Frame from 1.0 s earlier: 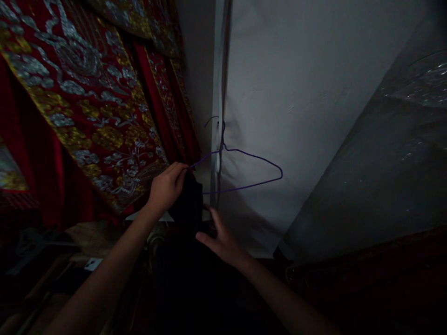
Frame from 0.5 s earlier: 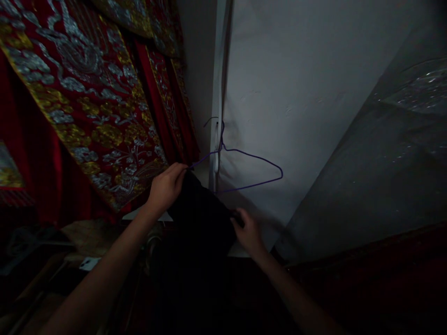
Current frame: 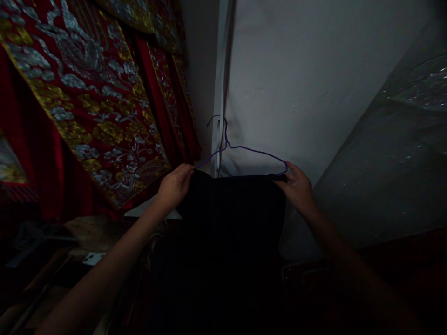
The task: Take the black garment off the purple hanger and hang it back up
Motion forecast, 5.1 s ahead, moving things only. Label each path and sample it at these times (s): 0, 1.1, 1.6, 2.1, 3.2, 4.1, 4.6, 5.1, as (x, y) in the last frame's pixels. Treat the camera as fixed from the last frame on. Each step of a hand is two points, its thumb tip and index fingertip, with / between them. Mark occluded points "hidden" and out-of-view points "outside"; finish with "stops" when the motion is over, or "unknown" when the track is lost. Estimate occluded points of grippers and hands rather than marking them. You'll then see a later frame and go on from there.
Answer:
black short-sleeved garment: (223, 242) (229, 236) (229, 232) (236, 247) (210, 262) (215, 227) (214, 231) (213, 233)
purple wire hanger: (228, 154) (223, 154) (228, 151) (206, 165) (182, 200) (213, 141) (216, 154) (217, 154)
left hand: (193, 173)/(197, 171) (193, 164)/(198, 162) (182, 165)/(185, 166) (202, 168)/(211, 169) (179, 204)/(180, 205) (157, 180)/(153, 168) (191, 214)/(190, 213) (197, 223)/(194, 218)

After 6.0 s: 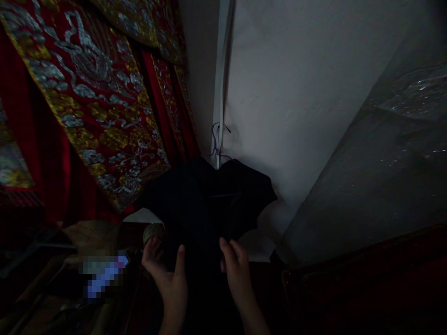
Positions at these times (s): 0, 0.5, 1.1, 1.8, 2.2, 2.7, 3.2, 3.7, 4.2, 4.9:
black short-sleeved garment: (208, 233) (219, 232) (218, 228) (210, 227) (210, 228) (217, 237) (218, 241) (216, 241) (218, 242) (216, 239)
left hand: (181, 243)/(153, 237) (214, 255)/(218, 249) (215, 253)/(220, 259) (226, 246)/(227, 250) (224, 248)/(224, 253) (215, 194)/(220, 180) (220, 190)/(224, 192) (222, 191)/(224, 195) (224, 192)/(225, 195) (195, 173)/(195, 173)
right hand: (221, 237)/(224, 255) (218, 241)/(218, 262) (218, 229)/(214, 246) (229, 184)/(226, 184) (217, 192)/(218, 186) (222, 191)/(226, 189) (226, 190)/(227, 199) (225, 195)/(228, 205) (228, 192)/(227, 200) (222, 207)/(223, 211)

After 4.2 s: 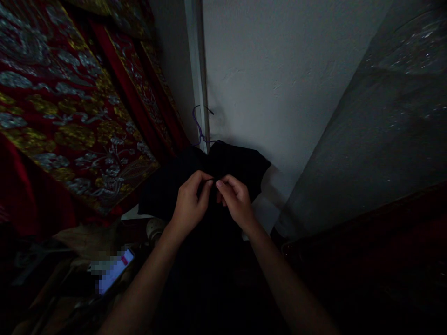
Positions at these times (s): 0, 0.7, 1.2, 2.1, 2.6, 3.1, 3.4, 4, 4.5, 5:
black short-sleeved garment: (210, 233) (209, 229) (205, 235) (203, 261) (211, 274) (212, 275) (215, 280) (221, 273) (200, 252) (205, 245)
left hand: (212, 181)/(214, 184) (176, 165)/(177, 165) unknown
right hand: (217, 181)/(217, 189) (215, 196)/(216, 199) (202, 215)/(208, 222) (213, 219)/(218, 228) (215, 224)/(210, 222) (227, 215)/(220, 232) (222, 227)/(210, 233) (248, 233)/(248, 241) (232, 185)/(220, 173) (241, 183)/(231, 184)

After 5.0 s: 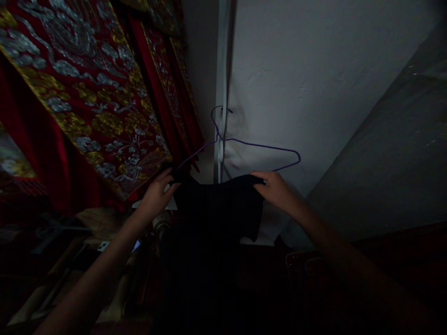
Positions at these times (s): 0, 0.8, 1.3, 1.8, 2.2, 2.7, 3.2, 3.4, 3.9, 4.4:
black short-sleeved garment: (213, 242) (214, 235) (232, 235) (228, 233) (236, 224) (183, 265) (210, 234) (221, 216) (216, 228) (206, 224)
purple wire hanger: (219, 147) (219, 149) (216, 147) (220, 149) (192, 144) (163, 193) (247, 155) (246, 129) (229, 145) (228, 145)
left hand: (180, 184)/(178, 187) (174, 161)/(181, 159) (180, 154)/(181, 153) (188, 156)/(187, 157) (188, 153)/(184, 158) (195, 153)/(211, 173) unknown
right hand: (254, 185)/(244, 185) (261, 171)/(262, 161) unknown

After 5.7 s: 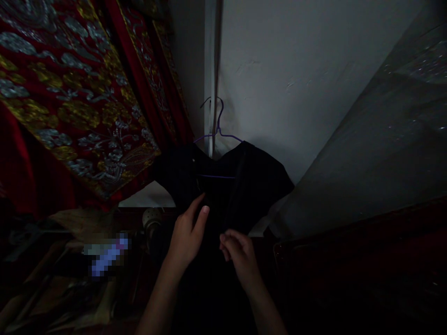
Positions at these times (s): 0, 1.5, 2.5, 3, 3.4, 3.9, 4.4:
black short-sleeved garment: (218, 223) (217, 221) (220, 221) (217, 217) (212, 230) (216, 252) (225, 273)
left hand: (207, 208)/(207, 195) (218, 165)/(222, 163) (196, 170)/(169, 146) (164, 169)/(168, 172) unknown
right hand: (221, 233)/(223, 250) (225, 165)/(220, 176) (211, 251)/(210, 263) (217, 234)/(217, 251) (219, 233)/(217, 249) (223, 231)/(217, 219) (233, 246)/(232, 238)

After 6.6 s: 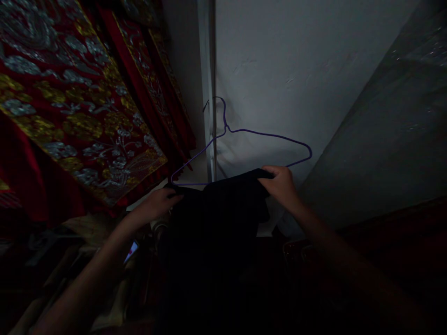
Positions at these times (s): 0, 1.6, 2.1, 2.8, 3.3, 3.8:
black short-sleeved garment: (213, 247) (230, 225) (226, 226) (192, 265) (202, 238) (219, 224)
purple wire hanger: (229, 139) (218, 140) (219, 140) (174, 192) (166, 167) (212, 141)
left hand: (184, 196)/(181, 203) (180, 154)/(185, 147) (184, 147)/(186, 149) (192, 202)/(199, 201) (162, 167)/(158, 163) (205, 209)/(218, 190)

